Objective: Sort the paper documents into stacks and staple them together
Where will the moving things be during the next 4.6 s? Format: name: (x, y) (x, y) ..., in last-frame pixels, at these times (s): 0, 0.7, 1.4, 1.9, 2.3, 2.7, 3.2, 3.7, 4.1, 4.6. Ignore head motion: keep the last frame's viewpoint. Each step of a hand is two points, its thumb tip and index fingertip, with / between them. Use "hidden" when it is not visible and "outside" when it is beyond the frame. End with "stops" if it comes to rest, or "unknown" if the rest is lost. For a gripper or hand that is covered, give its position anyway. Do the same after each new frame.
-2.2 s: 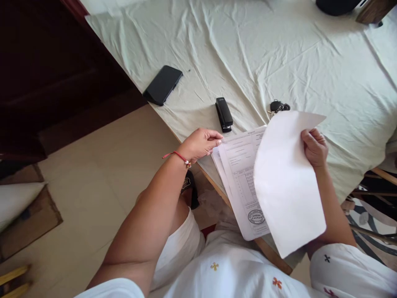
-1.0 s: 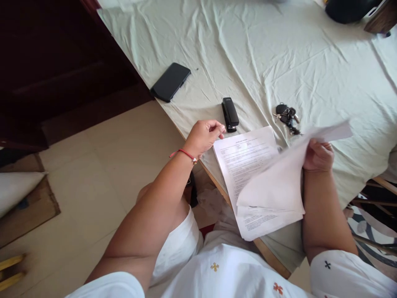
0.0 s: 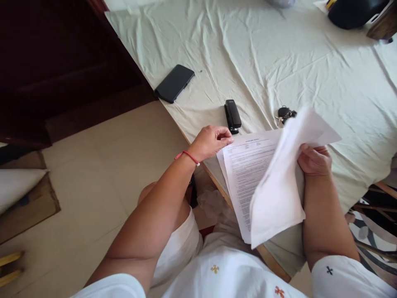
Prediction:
left hand: (233, 141)/(230, 144) (244, 137)/(239, 140) (226, 151)/(220, 150) (225, 147)/(223, 148) (227, 148)/(226, 150) (240, 143)/(235, 145) (252, 146)/(243, 147) (249, 142)/(241, 145) (234, 134)/(228, 146) (219, 155)/(214, 153)
right hand: (299, 146)/(307, 137) (290, 148)/(296, 143) unknown

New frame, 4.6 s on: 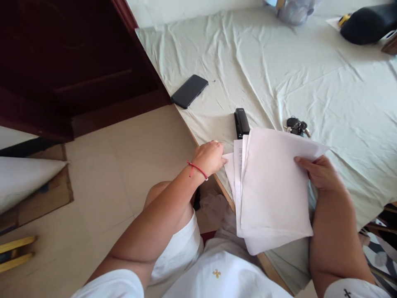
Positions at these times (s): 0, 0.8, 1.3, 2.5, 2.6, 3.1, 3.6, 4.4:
stack of white paper documents: (274, 187) (272, 186) (272, 186) (270, 184) (270, 185) (272, 179) (268, 185) (267, 184)
left hand: (225, 159)/(221, 157) (231, 147)/(233, 149) (226, 149)/(235, 149) (230, 147)/(235, 148) (231, 148)/(235, 149) (232, 148)/(236, 150) (230, 147)/(236, 148) (227, 147)/(235, 149)
right hand: (294, 159)/(294, 156) (290, 161)/(290, 157) (290, 161)/(290, 155) (288, 160)/(289, 155) (288, 160)/(288, 154) (298, 156)/(301, 154) (285, 158)/(286, 159) (285, 157)/(285, 157)

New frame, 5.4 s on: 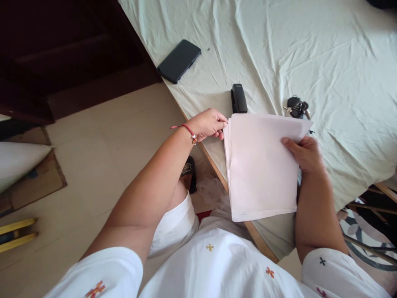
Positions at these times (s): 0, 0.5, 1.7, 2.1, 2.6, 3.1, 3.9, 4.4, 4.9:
stack of white paper documents: (262, 166) (262, 166) (262, 165) (265, 163) (271, 166) (270, 171) (263, 166) stops
left hand: (226, 127)/(228, 131) (228, 128)/(229, 131) (228, 130)/(229, 131) (228, 129)/(233, 125) (229, 129)/(231, 124) (226, 130)/(231, 129) (226, 130)/(234, 131) unknown
right hand: (282, 140)/(282, 140) (281, 140)/(282, 140) (286, 139)/(286, 137) (295, 137)/(297, 134) (324, 137)/(323, 135) (307, 143)/(310, 136) (288, 139)/(288, 137) stops

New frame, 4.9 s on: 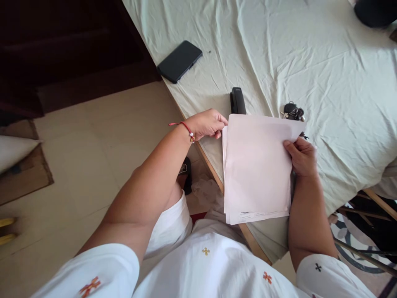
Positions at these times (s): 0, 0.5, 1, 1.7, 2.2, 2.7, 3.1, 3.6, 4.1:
right hand: (284, 142)/(283, 142) (282, 142)/(282, 141) (282, 143)/(282, 141) (327, 143)/(320, 144) (293, 143)/(291, 143) (283, 144)/(283, 146) (283, 145)/(281, 147) stops

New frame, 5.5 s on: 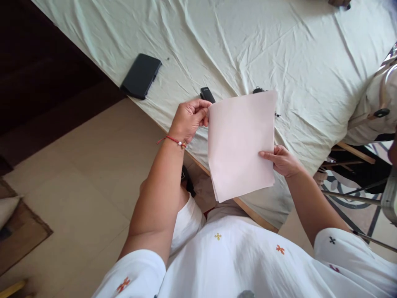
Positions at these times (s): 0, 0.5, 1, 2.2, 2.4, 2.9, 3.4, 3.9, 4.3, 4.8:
stack of white paper documents: (242, 145) (279, 99) (267, 166) (248, 175) (248, 179) (257, 185) (261, 189) (260, 191) (258, 193) (252, 182)
left hand: (214, 104)/(213, 108) (230, 131)/(229, 134) (234, 151)/(232, 154) (235, 173)/(229, 164) (236, 174)/(230, 165) (242, 180)/(237, 173) (245, 179)/(242, 174) (245, 178)/(241, 175) (248, 159)/(242, 160) (230, 150)/(227, 153)
right hand: (261, 154)/(259, 155) (287, 140)/(280, 140) (281, 152)/(274, 148) (279, 165)/(263, 162) (274, 160)/(261, 158) (261, 137)/(248, 137) (254, 135)/(244, 132) (252, 138)/(247, 144) (242, 145)/(233, 149) (281, 133)/(274, 118)

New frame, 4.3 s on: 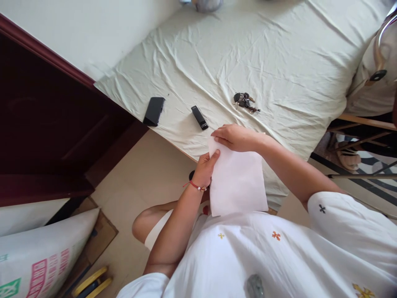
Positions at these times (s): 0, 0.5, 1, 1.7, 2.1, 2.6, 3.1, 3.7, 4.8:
stack of white paper documents: (238, 175) (235, 168) (236, 163) (239, 163) (236, 156) (236, 150) stops
left hand: (221, 149)/(224, 152) (209, 145)/(213, 149) (209, 137)/(210, 135) (209, 132)/(211, 134) (205, 130)/(205, 131) (198, 126)/(200, 127) (204, 132)/(203, 135) (204, 134)/(204, 134) (196, 130)/(205, 120)
right hand: (215, 139)/(214, 144) (248, 124)/(246, 113) (249, 141)/(248, 149) (247, 135)/(247, 143) (240, 130)/(240, 135) (238, 122)/(238, 126) stops

